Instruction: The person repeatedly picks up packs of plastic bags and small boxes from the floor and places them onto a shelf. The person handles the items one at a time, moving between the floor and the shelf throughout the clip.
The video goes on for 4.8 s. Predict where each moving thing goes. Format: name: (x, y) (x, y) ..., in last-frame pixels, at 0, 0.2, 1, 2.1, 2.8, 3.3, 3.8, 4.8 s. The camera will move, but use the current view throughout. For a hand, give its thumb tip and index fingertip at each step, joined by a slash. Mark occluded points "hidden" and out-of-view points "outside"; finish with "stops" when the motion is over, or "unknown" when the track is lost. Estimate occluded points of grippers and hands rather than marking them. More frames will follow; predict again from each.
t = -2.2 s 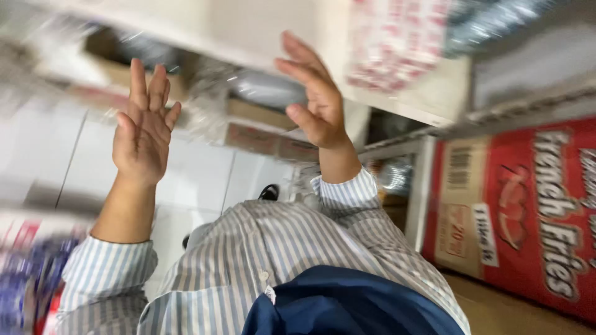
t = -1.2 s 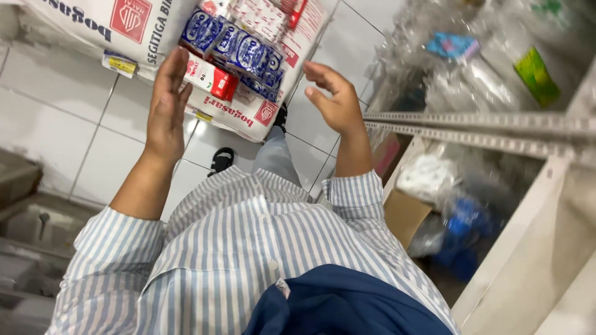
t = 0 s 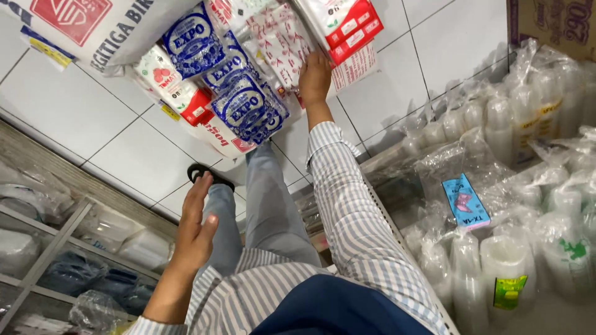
white plastic bag pack with red print: (281, 45) (282, 45) outside outside outside outside outside outside
left hand: (216, 216)/(207, 180) (216, 221)/(211, 188) outside/(229, 314) outside outside outside outside outside
right hand: (304, 65)/(306, 61) (305, 69)/(308, 69) outside outside outside outside outside outside

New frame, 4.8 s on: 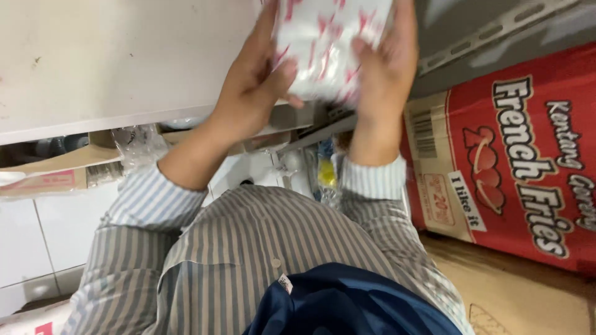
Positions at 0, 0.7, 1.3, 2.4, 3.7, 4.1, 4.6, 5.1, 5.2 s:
white plastic bag pack with red print: (328, 45) (315, 24) (295, 33) stops
left hand: (290, 66)/(278, 8) outside (232, 88)/(191, 38) outside outside outside outside outside outside
right hand: (351, 44)/(383, 4) outside (377, 103)/(360, 81) outside outside outside outside outside outside

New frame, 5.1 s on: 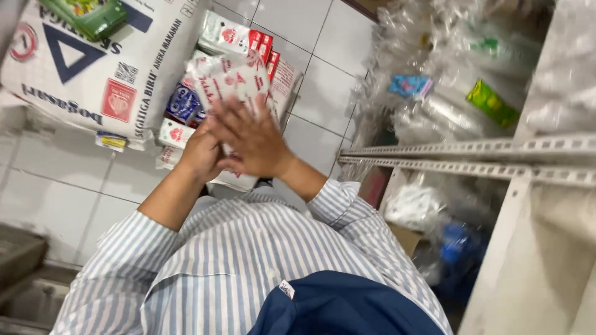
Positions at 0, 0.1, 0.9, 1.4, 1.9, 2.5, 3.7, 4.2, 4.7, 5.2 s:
white plastic bag pack with red print: (233, 98) (225, 118) (299, 189) outside outside outside outside outside outside outside
left hand: (225, 121)/(235, 104) (217, 131)/(232, 115) (273, 203)/(282, 162) (374, 322)/outside outside outside outside outside outside outside
right hand: (221, 157)/(217, 115) (232, 136)/(243, 92) (283, 229)/(295, 212) outside outside outside unknown

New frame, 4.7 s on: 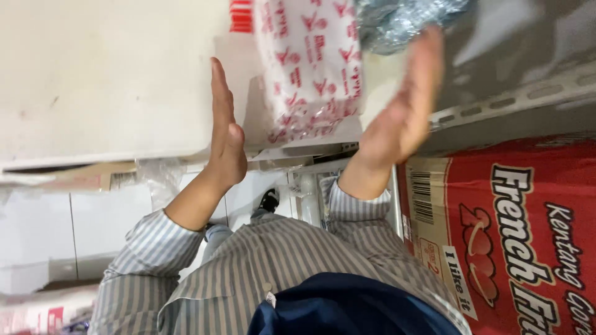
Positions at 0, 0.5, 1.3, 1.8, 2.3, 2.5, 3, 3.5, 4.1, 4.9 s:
left hand: (230, 126)/(212, 70) outside outside outside outside outside outside outside outside outside
right hand: (402, 117)/(409, 60) (87, 318)/(55, 287) outside outside outside outside outside outside outside outside

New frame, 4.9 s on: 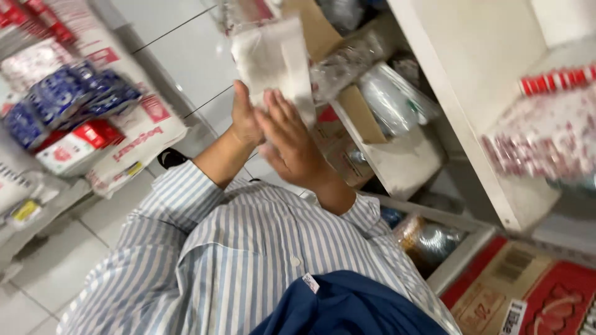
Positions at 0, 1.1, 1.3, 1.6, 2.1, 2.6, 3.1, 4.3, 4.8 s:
white plastic bag pack with red print: (273, 73) (448, 125) (471, 144) (462, 149) (561, 151) (568, 144) (558, 148) (532, 144) (532, 144)
left hand: (233, 87)/(284, 61) (469, 79)/(471, 86) (476, 108)/(479, 107) (512, 122)/(525, 119) (595, 103)/outside (575, 135)/outside (575, 128)/(581, 101) outside outside
right hand: (266, 141)/(264, 108) (438, 167)/(449, 158) (463, 186)/(474, 185) (473, 186)/(490, 179) (571, 176)/outside outside outside (335, 60)/(358, 22) outside

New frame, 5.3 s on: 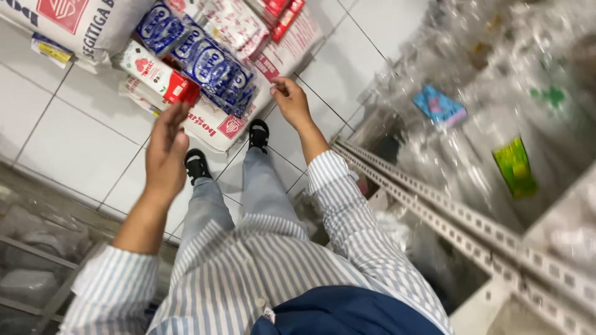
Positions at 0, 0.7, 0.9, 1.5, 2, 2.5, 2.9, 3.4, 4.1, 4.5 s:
white plastic bag pack with red print: (233, 25) (237, 24) (237, 25) (222, 48) (212, 120) (248, 270) outside outside outside outside
left hand: (184, 136)/(177, 108) (205, 173)/(202, 164) (211, 171)/(211, 163) (203, 130)/(208, 117) (194, 110)/(238, 109) (243, 250)/(270, 260) outside outside outside outside
right hand: (273, 92)/(272, 82) (247, 39)/(261, 18) (249, 39)/(258, 28) (257, 75)/(255, 70) (208, 188)/(229, 141) (232, 316)/(292, 317) outside outside outside outside

